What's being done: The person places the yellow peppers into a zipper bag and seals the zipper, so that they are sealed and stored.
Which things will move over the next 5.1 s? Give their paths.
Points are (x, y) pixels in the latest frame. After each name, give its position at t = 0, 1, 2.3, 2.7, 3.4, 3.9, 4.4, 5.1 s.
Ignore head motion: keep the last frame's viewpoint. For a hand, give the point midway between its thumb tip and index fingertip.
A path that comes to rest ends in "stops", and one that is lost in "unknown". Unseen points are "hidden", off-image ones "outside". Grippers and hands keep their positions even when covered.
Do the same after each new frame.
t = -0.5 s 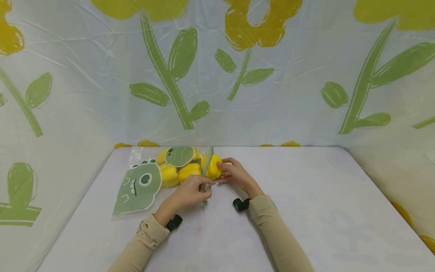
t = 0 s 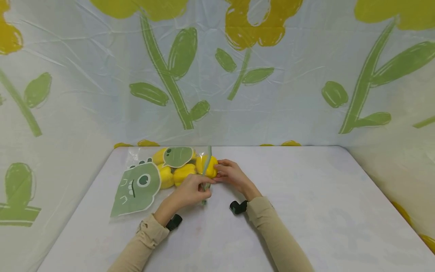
yellow bell pepper: (207, 166) (199, 169) (190, 173) stops
left hand: (212, 189) (212, 187) (207, 190) (205, 204) (201, 195) (193, 193) (204, 198) (202, 198)
right hand: (215, 166) (215, 169) (213, 190) (207, 204) (207, 203) (207, 203) (208, 203) (209, 175)

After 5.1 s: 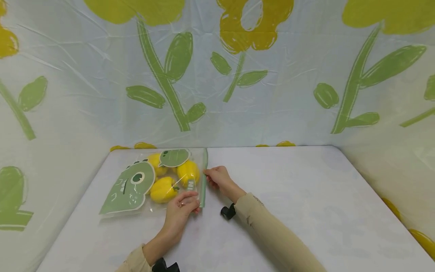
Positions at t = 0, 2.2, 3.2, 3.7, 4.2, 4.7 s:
clear zipper bag with green dinosaur print: (157, 181) (160, 183) (211, 174) (221, 174) (219, 174) hidden
yellow bell pepper: (188, 173) (188, 173) (232, 168) (242, 168) (241, 168) hidden
left hand: (199, 198) (110, 183) (175, 178) (182, 176) (179, 177) unknown
right hand: (206, 176) (208, 182) (255, 173) (265, 173) (262, 174) unknown

